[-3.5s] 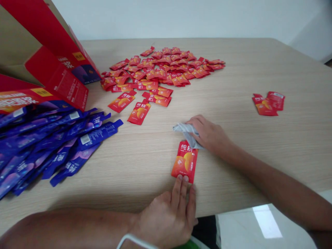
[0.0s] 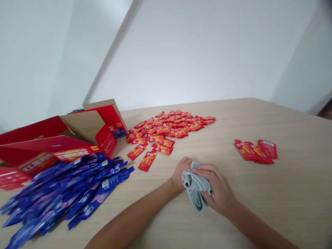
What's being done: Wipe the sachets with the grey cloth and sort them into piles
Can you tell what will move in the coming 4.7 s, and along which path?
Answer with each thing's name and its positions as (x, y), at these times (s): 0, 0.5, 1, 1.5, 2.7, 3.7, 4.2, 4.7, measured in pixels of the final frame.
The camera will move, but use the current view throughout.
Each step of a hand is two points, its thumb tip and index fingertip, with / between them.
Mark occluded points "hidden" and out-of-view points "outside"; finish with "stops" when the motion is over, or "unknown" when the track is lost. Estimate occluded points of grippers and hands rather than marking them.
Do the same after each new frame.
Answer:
grey cloth: (196, 187) (193, 191) (201, 172) (200, 168) (175, 207) (191, 172) (193, 173) (175, 195)
red and orange sachet: (147, 160) (149, 162) (171, 183) (188, 203) (183, 198) (176, 193) (173, 190) (170, 190)
right hand: (199, 188)/(193, 171) (197, 187)/(188, 176) (201, 169)/(198, 160) (200, 166)/(199, 158) (184, 204)/(176, 198) (193, 174)/(190, 166) (196, 172)/(193, 165) (180, 192)/(174, 185)

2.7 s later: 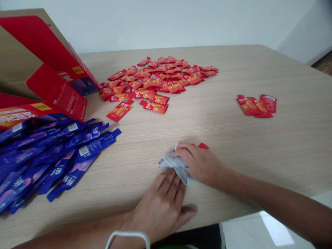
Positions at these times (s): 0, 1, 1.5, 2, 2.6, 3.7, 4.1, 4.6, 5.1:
grey cloth: (175, 165) (195, 131) (193, 132) (173, 154) (167, 164) (219, 129) (205, 136) (207, 139) (198, 150)
red and orange sachet: (189, 159) (182, 159) (178, 156) (175, 156) (179, 154) (256, 98) stops
left hand: (196, 214)/(184, 185) (197, 212)/(184, 175) (198, 212)/(183, 173) (199, 212)/(182, 174) (198, 211)/(180, 177) (250, 136)/(252, 126) (238, 127)/(230, 118) (226, 125)/(221, 119) (166, 115)/(158, 107)
right hand: (184, 161)/(175, 157) (197, 134)/(194, 125) (197, 131)/(194, 124) (179, 151)/(171, 145) (176, 154)/(167, 148) (224, 128)/(227, 112) (209, 133)/(209, 119) (209, 136)/(210, 124) (200, 145)/(197, 134)

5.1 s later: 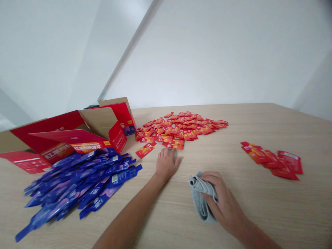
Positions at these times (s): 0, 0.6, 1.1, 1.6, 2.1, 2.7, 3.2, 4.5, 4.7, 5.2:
grey cloth: (203, 196) (204, 191) (203, 190) (210, 180) (211, 176) (213, 174) (212, 174) (193, 181) (179, 215) (182, 201)
red and orange sachet: (174, 146) (174, 148) (173, 148) (171, 149) (174, 149) (192, 200) (191, 198) (186, 198) (186, 195) (184, 199)
left hand: (180, 158)/(175, 151) (180, 152)/(175, 146) (182, 151)/(176, 145) (182, 158)/(176, 150) (185, 157)/(177, 153) outside/(190, 211) outside/(190, 222) outside/(188, 234) outside/(187, 238) outside/(189, 239)
right hand: (205, 192)/(201, 180) (205, 187)/(202, 176) (205, 186)/(201, 176) (210, 175)/(210, 166) (212, 171)/(210, 163) (213, 169)/(212, 162) (212, 170)/(211, 163) (196, 179)/(189, 169) (184, 207)/(176, 198) (189, 199)/(179, 188)

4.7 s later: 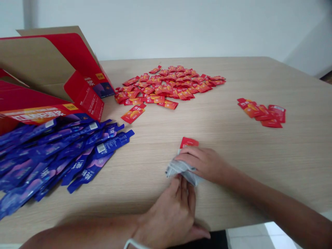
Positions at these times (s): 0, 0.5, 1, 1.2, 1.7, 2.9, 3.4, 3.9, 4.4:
grey cloth: (182, 170) (186, 158) (194, 144) (181, 172) (181, 168) (220, 123) (235, 136) (224, 141) (213, 151)
red and orange sachet: (187, 152) (185, 156) (187, 158) (189, 155) (189, 155) (189, 156) (236, 127) (258, 125) (258, 125)
left hand: (210, 240)/(190, 184) (209, 240)/(192, 184) (207, 240)/(194, 186) (208, 241)/(192, 188) (207, 245)/(192, 188) (198, 188)/(191, 163) (237, 144)/(236, 136) (264, 146)/(249, 141) unknown
right hand: (187, 163)/(178, 157) (192, 156)/(181, 147) (198, 143)/(189, 133) (187, 166)/(174, 162) (189, 163)/(176, 158) (221, 120)/(219, 111) (237, 134)/(236, 115) (228, 140)/(221, 125) (215, 148)/(209, 135)

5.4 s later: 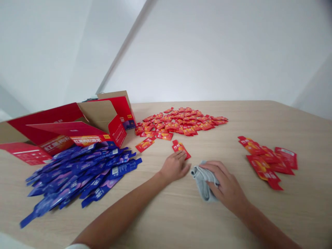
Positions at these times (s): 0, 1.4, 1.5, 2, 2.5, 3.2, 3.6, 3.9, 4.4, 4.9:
grey cloth: (205, 182) (199, 185) (203, 177) (197, 181) (197, 181) (202, 179) (196, 189) (192, 200) (197, 179) (191, 196)
red and orange sachet: (181, 150) (200, 214) (201, 213) (196, 208) (196, 208) (196, 208) (196, 210) (196, 214) (197, 209) (196, 211)
left hand: (189, 167)/(189, 157) outside/(203, 245) outside/(203, 245) outside/(197, 235) outside/(196, 233) outside/(195, 234) outside/(195, 235) outside/(195, 241) outside/(195, 237) outside/(195, 237)
right hand: (206, 180)/(200, 167) (199, 185)/(193, 176) (204, 177)/(198, 168) (200, 182)/(193, 173) (200, 183)/(193, 174) (202, 178)/(197, 168) (198, 188)/(191, 180) (195, 199)/(187, 187) (200, 179)/(194, 171) (194, 194)/(187, 186)

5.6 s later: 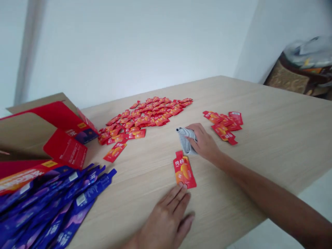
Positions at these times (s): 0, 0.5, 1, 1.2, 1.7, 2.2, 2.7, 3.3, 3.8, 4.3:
grey cloth: (187, 140) (194, 149) (187, 165) (185, 169) (185, 164) (186, 155) (187, 148) (179, 161) (174, 158) (173, 161)
red and orange sachet: (184, 171) (216, 128) stops
red and orange sachet: (115, 152) (115, 152) (115, 152) (115, 152) (126, 152) (172, 179) stops
left hand: (191, 218)/(193, 196) (228, 139)/(230, 129) (177, 148)/(172, 143) (144, 146)/(137, 141) (136, 150)/(129, 148) (182, 199)/(173, 173) (183, 239)/(178, 204) (187, 233)/(179, 197) (189, 232)/(177, 198) (190, 232)/(177, 198)
right hand: (187, 137)/(185, 129) (194, 146)/(190, 134) (189, 164)/(181, 151) (186, 166)/(179, 155) (185, 160)/(179, 152) (187, 151)/(183, 143) (186, 145)/(185, 139) (179, 159)/(174, 151) (176, 156)/(170, 152) (175, 160)/(170, 155)

